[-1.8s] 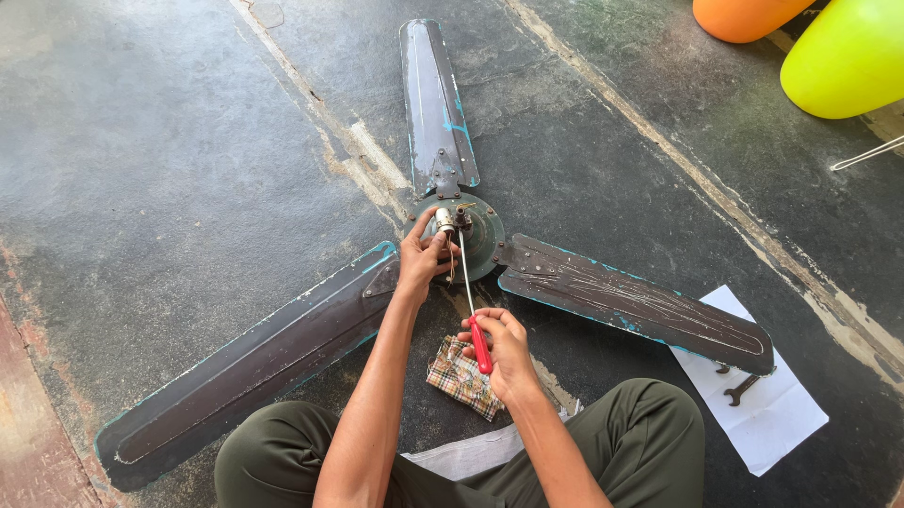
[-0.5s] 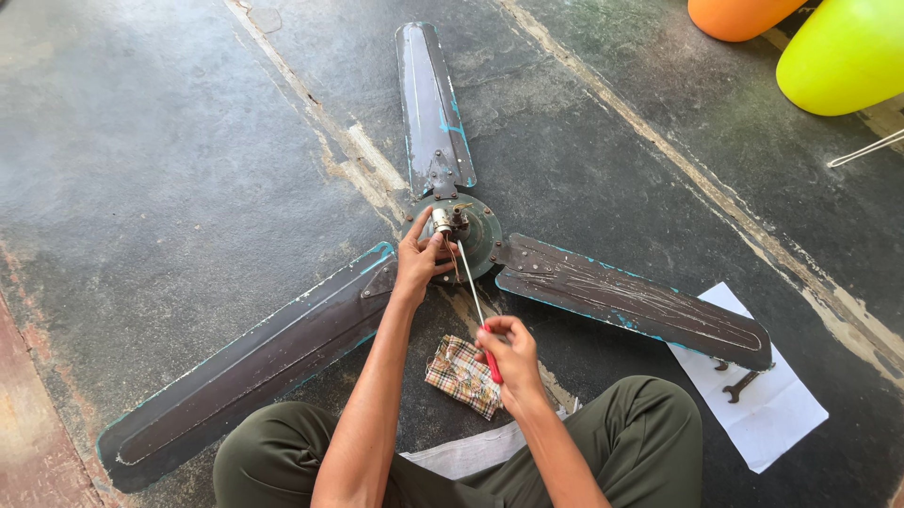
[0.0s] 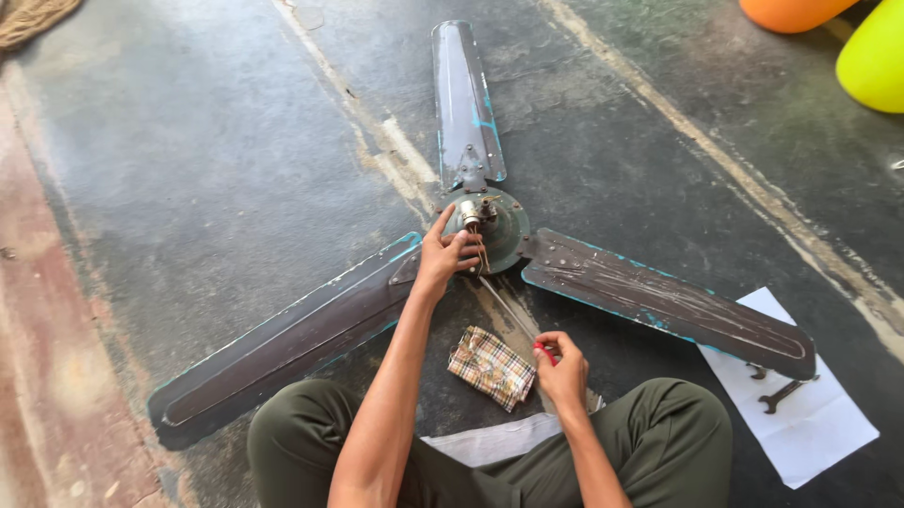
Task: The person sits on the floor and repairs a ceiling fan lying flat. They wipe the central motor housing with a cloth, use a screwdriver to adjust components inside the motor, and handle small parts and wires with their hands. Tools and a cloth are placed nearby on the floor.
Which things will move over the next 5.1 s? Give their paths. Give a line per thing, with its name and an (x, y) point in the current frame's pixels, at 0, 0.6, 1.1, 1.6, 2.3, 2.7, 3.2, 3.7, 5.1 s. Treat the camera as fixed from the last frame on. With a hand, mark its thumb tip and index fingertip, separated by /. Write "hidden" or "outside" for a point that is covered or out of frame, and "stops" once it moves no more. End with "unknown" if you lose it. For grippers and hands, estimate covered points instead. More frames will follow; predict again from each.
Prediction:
red-handled screwdriver: (520, 323) (511, 328) (515, 327) (508, 339) (499, 352) stops
left hand: (463, 234)/(449, 207) (460, 312)/(450, 298) (472, 359)/(471, 329) (471, 309)/(462, 304) (461, 220)/(454, 206) stops
right hand: (536, 349)/(539, 340) (533, 344)/(535, 334) (536, 343)/(536, 333) (523, 349)/(520, 338) (492, 226)/(487, 235) (482, 227)/(480, 235) stops

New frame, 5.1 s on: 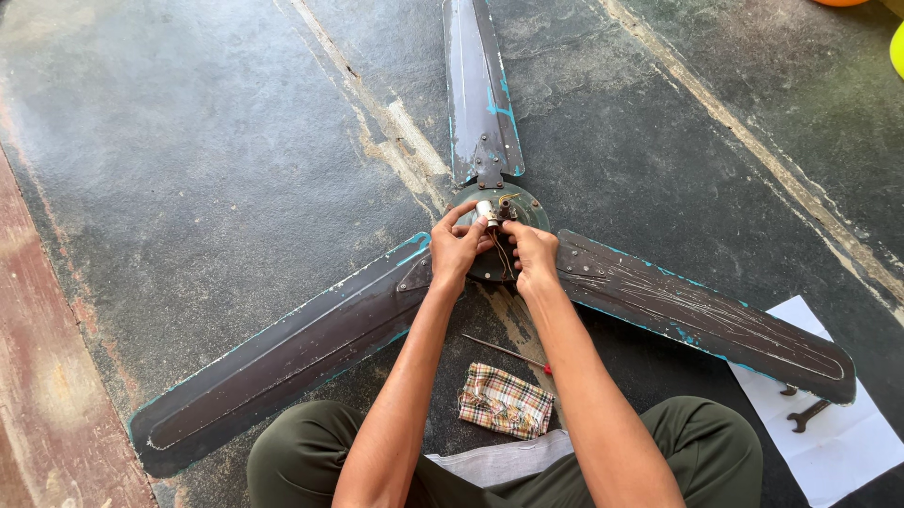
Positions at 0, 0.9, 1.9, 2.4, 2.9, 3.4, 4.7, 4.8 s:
small metal screw: hidden hidden hidden hidden hidden (510, 254) (541, 281) (539, 291)
left hand: (483, 220)/(477, 202) (482, 220)/(475, 203) (482, 219)/(476, 205) (483, 219)/(477, 205) (481, 220)/(476, 204) (485, 220)/(474, 203) (483, 238)/(475, 218) (490, 266)/(490, 248)
right hand: (505, 225)/(506, 231) (502, 229)/(507, 229) (503, 231)/(511, 230) (509, 224)/(510, 230) (504, 230)/(508, 230) (514, 253)/(517, 252) (544, 283)/(550, 278) (543, 295)/(549, 290)

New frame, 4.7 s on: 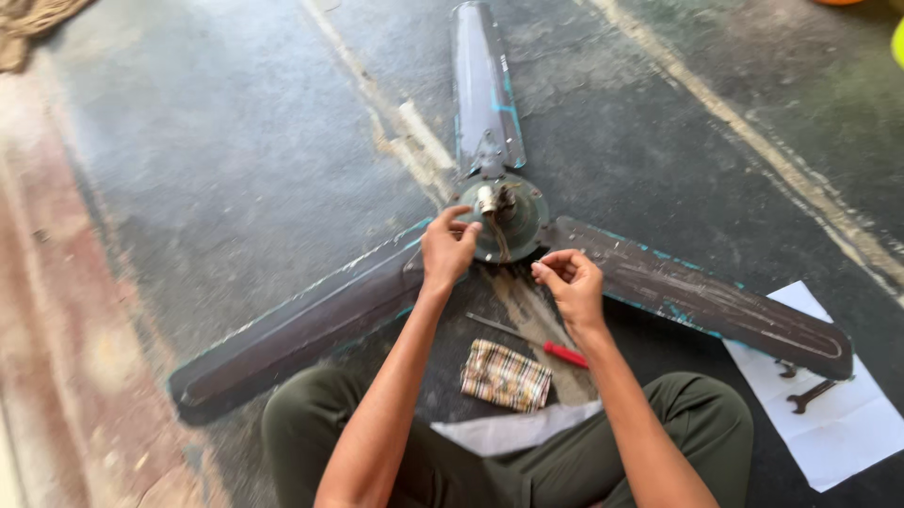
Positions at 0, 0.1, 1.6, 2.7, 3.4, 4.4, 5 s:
plaid cloth: (506, 375) (506, 375) (524, 338) (513, 342) (532, 336) (516, 350) (519, 360)
small metal screw: (534, 264) (531, 273) (505, 319) (505, 319) (507, 317) hidden hidden
left hand: (479, 223)/(471, 205) (485, 249)/(485, 233) (507, 317)/(507, 322) (507, 320)/(507, 324) (505, 324)/(500, 324) (519, 332)/(510, 326) (520, 335)/(515, 328)
right hand: (536, 266)/(542, 261) (534, 277)/(540, 272) (533, 332)/(532, 310) (525, 334)/(540, 315) (556, 321)/(546, 316) (540, 323)/(525, 322) (542, 325)/(520, 321)

